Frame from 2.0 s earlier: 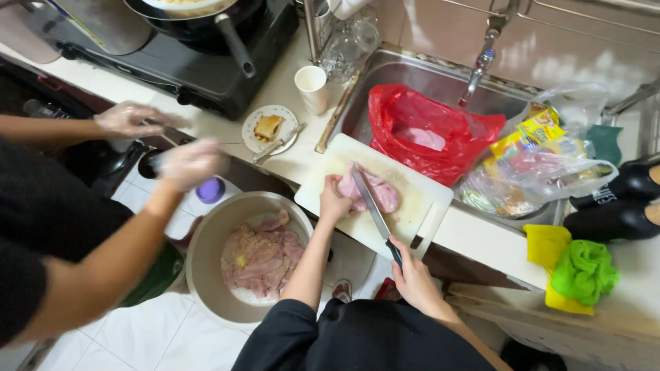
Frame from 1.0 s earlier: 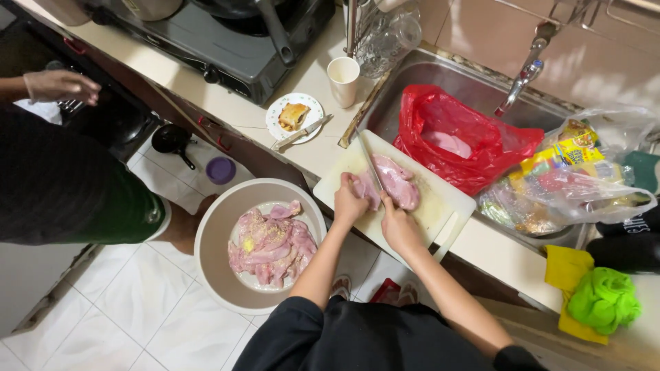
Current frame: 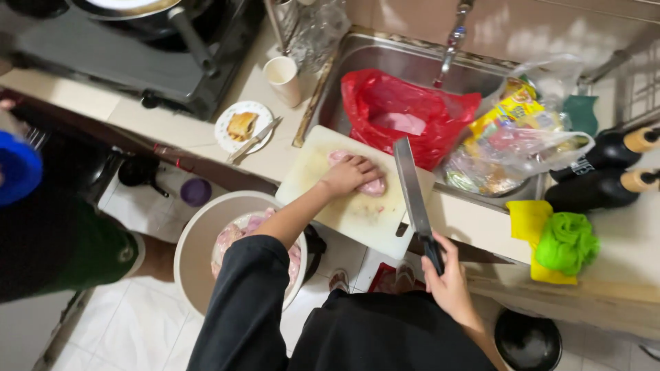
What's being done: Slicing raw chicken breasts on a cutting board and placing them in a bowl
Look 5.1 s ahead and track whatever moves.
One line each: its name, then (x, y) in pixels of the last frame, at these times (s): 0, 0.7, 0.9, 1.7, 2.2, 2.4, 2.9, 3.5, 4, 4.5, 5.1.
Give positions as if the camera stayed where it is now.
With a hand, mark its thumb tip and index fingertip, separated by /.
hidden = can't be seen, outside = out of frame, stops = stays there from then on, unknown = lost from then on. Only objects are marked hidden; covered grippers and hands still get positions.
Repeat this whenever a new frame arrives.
black-handled kitchen knife: (418, 206) (415, 218) (412, 218) (397, 188) (376, 164) (392, 192) (387, 208) (378, 216) (366, 225) (355, 213) (350, 218)
raw chicken breast piece: (361, 175) (354, 198) (356, 197) (366, 180) (365, 182) (366, 182) (364, 184) stops
left hand: (363, 184)/(382, 172) (355, 192)/(373, 177) (345, 169)/(361, 152) (369, 182)/(367, 155) (368, 179)/(363, 154) (369, 179)/(364, 154) (370, 178)/(364, 153) (368, 182)/(365, 155) stops
right hand: (425, 260)/(434, 233) (430, 270)/(437, 246) (427, 264)/(433, 246) (424, 221)/(422, 210) (403, 195)/(402, 183) (416, 219)/(414, 204) (408, 235)/(407, 219) (393, 248)/(395, 228) (377, 256)/(381, 236) (362, 245)/(368, 227) (358, 252)/(364, 232)

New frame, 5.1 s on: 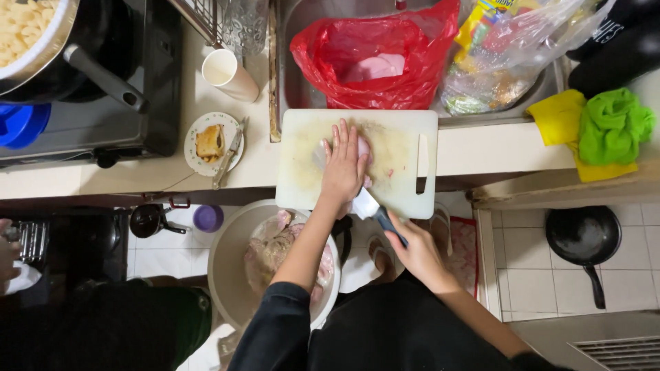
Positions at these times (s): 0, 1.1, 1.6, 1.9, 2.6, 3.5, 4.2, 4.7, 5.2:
black-handled kitchen knife: (364, 203) (447, 210) (408, 192) (410, 190) (385, 203) (471, 153) (522, 81) (511, 89) (512, 108)
raw chicken breast piece: (359, 162) (354, 165) (350, 153) (342, 160) (355, 158) (309, 172) (300, 250) stops
left hand: (367, 157)/(354, 129) (351, 169)/(327, 160) (341, 166)/(340, 165) (331, 172)/(329, 168) (290, 158)/(322, 170) (323, 172)/(291, 160) (310, 144)/(306, 135) (379, 66)/(377, 66) (385, 68)/(386, 74)
right hand: (386, 235)/(385, 212) (488, 264)/(486, 240) (446, 233)/(441, 211) (448, 240)/(447, 212) (439, 246)/(421, 221) (496, 212)/(502, 180) (501, 153)/(531, 128) (494, 148)/(519, 128) (495, 157)/(520, 140)

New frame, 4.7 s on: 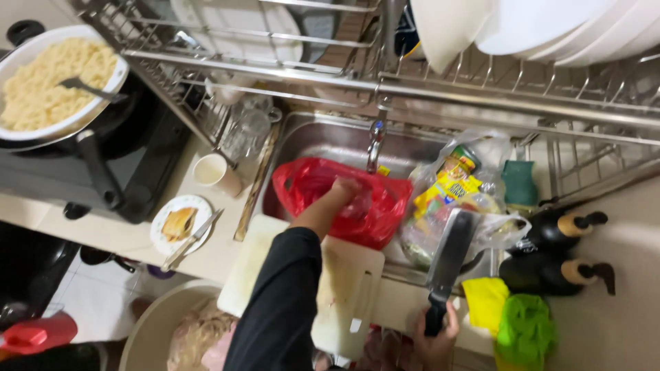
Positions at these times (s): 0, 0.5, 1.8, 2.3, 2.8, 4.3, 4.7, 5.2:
black-handled kitchen knife: (447, 266) (447, 280) (439, 268) (438, 274) (442, 269) (378, 302) (383, 310) (356, 313)
raw chicken breast half: hidden hidden hidden (333, 200) (321, 188) (290, 264) (303, 266) (275, 272)
raw chicken breast half: hidden (357, 206) (343, 198) (350, 200) (347, 203) (320, 269) (327, 274) (312, 273)
left hand: (356, 191)/(356, 190) (355, 204)/(355, 208) (339, 189)/(329, 188) (340, 208)/(338, 199) (343, 196)/(340, 199) (296, 284)/(280, 274) (306, 272)/(299, 255) (283, 280)/(272, 274)
right hand: (423, 316)/(448, 303) (424, 323)/(449, 313) (417, 318)/(443, 304) (418, 320)/(446, 308) (422, 318)/(441, 303) (389, 362)/(399, 339) (390, 367)/(400, 345) outside/(376, 352)

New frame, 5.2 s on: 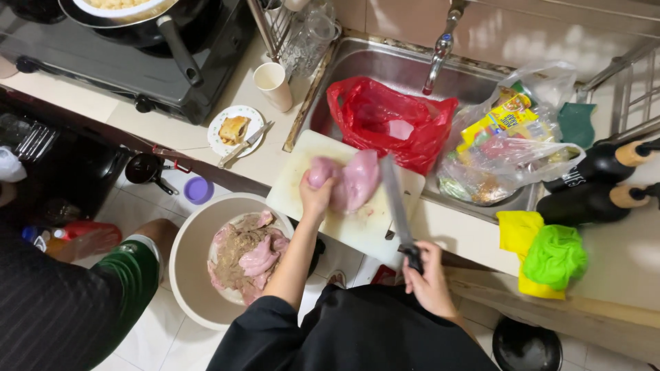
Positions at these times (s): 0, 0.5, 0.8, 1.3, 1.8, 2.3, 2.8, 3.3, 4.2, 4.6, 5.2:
black-handled kitchen knife: (400, 211) (336, 203) (325, 181) (323, 187) (324, 190) (320, 174) (398, 204) (409, 238) (417, 232) (411, 226) (403, 222)
raw chicken breast half: (323, 175) (317, 180) (319, 178) (315, 178) (315, 178) (306, 185) (299, 178) stops
raw chicken breast half: (358, 180) (348, 176) (348, 176) (348, 176) (348, 176) (348, 176) (351, 178) (348, 170) (343, 178) (362, 185) (354, 184)
left hand: (334, 177)/(323, 173) (326, 185)/(315, 183) (324, 189)/(313, 185) (319, 188)/(308, 186) (322, 187)/(309, 184) (311, 193)/(300, 191) (344, 186)/(332, 177) (339, 187)/(337, 175) (339, 175)/(341, 169) (356, 175)/(348, 165) (359, 190)/(352, 178)
right hand: (408, 267)/(415, 245) (344, 249)/(343, 219) (334, 229)/(333, 201) (328, 238)/(327, 211) (329, 243)/(329, 215) (330, 219)/(326, 191) (393, 248)/(403, 230) (409, 270)/(414, 256) (421, 269)/(425, 252) (416, 262)/(419, 247) (413, 264)/(415, 244)

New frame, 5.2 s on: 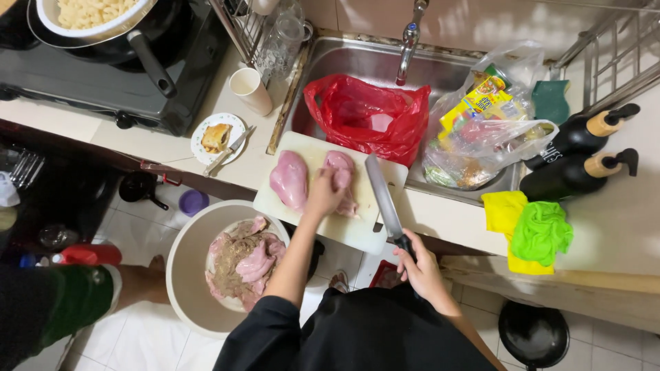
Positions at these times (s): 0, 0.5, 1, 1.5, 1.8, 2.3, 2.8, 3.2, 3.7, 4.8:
black-handled kitchen knife: (389, 211) (345, 202) (341, 209) (345, 208) (368, 245) (348, 214) (326, 187) (336, 201) (346, 219) (362, 241)
small raw chicken trimming: hidden hidden hidden hidden (321, 184) (318, 184) (318, 184) (319, 182) (315, 182) (314, 197)
left hand: (345, 184)/(338, 173) (330, 184)/(320, 179) (332, 187)/(321, 176) (334, 189)/(323, 176) (328, 189)/(320, 180) (330, 192)/(316, 182) (329, 191)/(318, 183) (329, 190)/(317, 182) (324, 188)/(313, 179) (318, 207)/(321, 198)
right hand: (401, 251)/(402, 231) (362, 240)/(358, 214) (357, 251)/(353, 224) (361, 255)/(357, 227) (391, 300)/(390, 266) (365, 264)/(360, 235) (340, 227)/(336, 202) (352, 250)/(346, 222) (364, 266)/(359, 235) (381, 286)/(376, 250)

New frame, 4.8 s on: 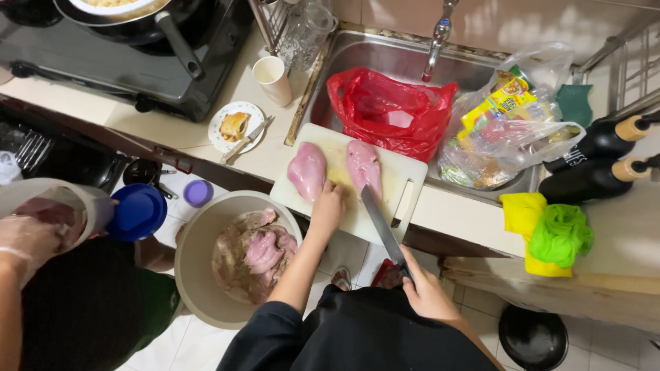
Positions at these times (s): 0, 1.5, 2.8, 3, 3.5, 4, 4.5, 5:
black-handled kitchen knife: (386, 235) (522, 228) (435, 222) (436, 213) (423, 200) (414, 190) (396, 172) (392, 177)
raw chicken breast half: (364, 169) (364, 169) (381, 180) (387, 180) (386, 179) (385, 175) stops
left hand: (338, 200)/(341, 191) (518, 66)/(524, 57) (390, 191)/(369, 177) (391, 181)/(382, 172) (394, 184)/(392, 161) (394, 182)/(387, 157) (389, 178)/(383, 154) (386, 177)/(381, 153)
right hand: (404, 280)/(401, 244) (518, 280)/(538, 248) (455, 263)/(449, 246) (455, 268)/(455, 245) (450, 243)/(449, 228) (441, 230)/(440, 217) (423, 208)/(421, 195) (420, 215)/(417, 200)

